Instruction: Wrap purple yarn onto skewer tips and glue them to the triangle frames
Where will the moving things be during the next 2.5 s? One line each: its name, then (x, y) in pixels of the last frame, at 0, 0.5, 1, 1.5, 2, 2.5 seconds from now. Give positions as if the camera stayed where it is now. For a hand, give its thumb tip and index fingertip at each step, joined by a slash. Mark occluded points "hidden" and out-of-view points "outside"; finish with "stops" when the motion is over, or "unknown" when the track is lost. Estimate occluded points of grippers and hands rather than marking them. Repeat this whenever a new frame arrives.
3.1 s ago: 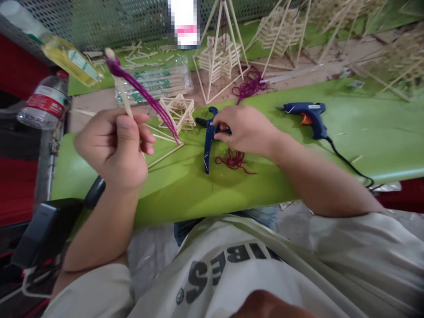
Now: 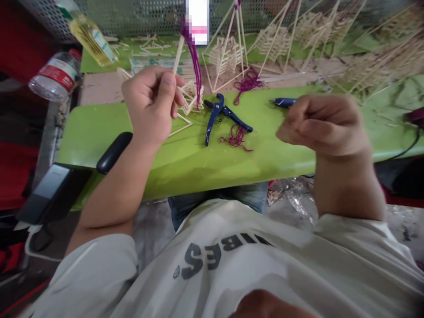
wooden skewer with purple yarn tip: (177, 62) (186, 65) (198, 81) (201, 95) (196, 107) (201, 107)
left hand: (172, 74)/(184, 85) (178, 80)/(185, 87) (200, 90)/(201, 100) (198, 102)/(199, 107) (188, 108)/(190, 109) (191, 108)/(194, 109)

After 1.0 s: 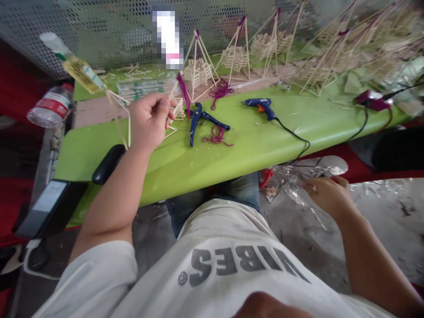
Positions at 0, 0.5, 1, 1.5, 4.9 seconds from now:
wooden skewer with purple yarn tip: (172, 93) (177, 104) (176, 114) (179, 113) hidden
left hand: (173, 99)/(177, 107) (175, 109)/(178, 113) (169, 115)/(171, 117) (171, 115)/(173, 116) unknown
right hand: (297, 186)/(304, 196) (203, 111)/(206, 98) (204, 105)/(201, 98) (220, 85)/(217, 83) (225, 117)/(218, 100)

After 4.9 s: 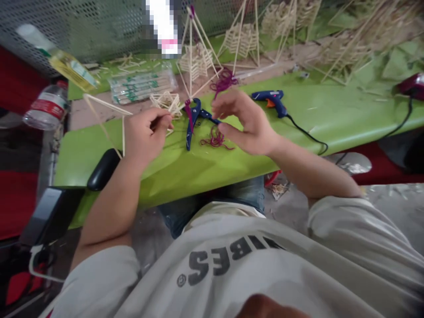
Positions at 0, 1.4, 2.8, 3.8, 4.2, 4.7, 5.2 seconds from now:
wooden skewer with purple yarn tip: hidden (171, 110) (173, 105) (180, 113) stops
right hand: (220, 123)/(211, 102) (193, 134)/(186, 101) (259, 19)/(250, 42) (207, 90)/(204, 79) (206, 92)/(206, 79) (207, 93)/(204, 89) (209, 90)/(201, 79)

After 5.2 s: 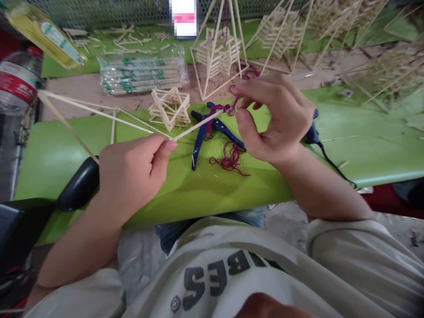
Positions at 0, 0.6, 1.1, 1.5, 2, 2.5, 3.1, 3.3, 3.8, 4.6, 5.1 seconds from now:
wooden skewer with purple yarn tip: (193, 128) (193, 131) (184, 118) (192, 126) (189, 125) (187, 123) (191, 128) (193, 130) (192, 127) (192, 125) (197, 132)
left hand: (170, 145)/(161, 159) (170, 147)/(163, 158) (162, 137)/(156, 151) (169, 142)/(159, 154) (165, 140)/(154, 159) (166, 140)/(155, 156) (168, 143)/(159, 158) (171, 144)/(160, 159) (169, 142)/(159, 158) (170, 142)/(167, 141) (173, 146)/(173, 153)
right hand: (243, 112)/(233, 92) (222, 117)/(227, 112) (245, 87)/(251, 103) (227, 110)/(228, 113) (232, 113)/(236, 98) (241, 95)/(245, 112) (226, 114)/(230, 114) (223, 116)/(219, 113) (234, 101)/(226, 101) (253, 83)/(243, 95) (230, 118)/(223, 113)

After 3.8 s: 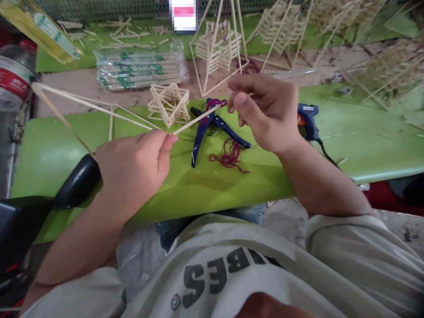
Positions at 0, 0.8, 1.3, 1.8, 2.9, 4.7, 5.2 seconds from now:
wooden skewer with purple yarn tip: (191, 123) (191, 121) (197, 128) (192, 121) (198, 131) hidden (177, 99)
left hand: (169, 138)/(158, 155) (169, 138)/(166, 138) (172, 142)/(173, 149) (168, 138)/(168, 143) (175, 142)/(177, 152) unknown
right hand: (235, 95)/(226, 96) (254, 76)/(244, 90) (231, 113)/(223, 108) (257, 76)/(235, 66) (236, 111)/(231, 113) (212, 130)/(215, 129) (211, 139)/(212, 134)

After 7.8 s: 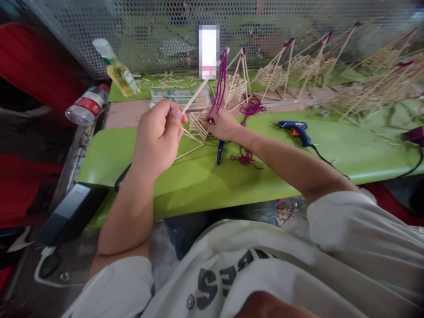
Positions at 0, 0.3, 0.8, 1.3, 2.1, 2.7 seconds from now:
wooden skewer with purple yarn tip: (197, 92) (202, 94) (201, 94) (194, 87) (226, 108) (226, 112)
star-shaped stack of wooden sticks: (198, 124) (200, 128) (196, 128) (214, 128) (234, 167) (234, 167)
left hand: (184, 107)/(184, 125) (186, 109)/(186, 126) (189, 107)/(186, 126) (186, 102)/(180, 122) (218, 122)/(207, 136) (217, 123)/(210, 137)
right hand: (205, 124)/(208, 126) (212, 125)/(213, 127) (199, 128)/(204, 132) (224, 140)/(227, 143) (246, 166)/(253, 172) (248, 165)/(251, 173)

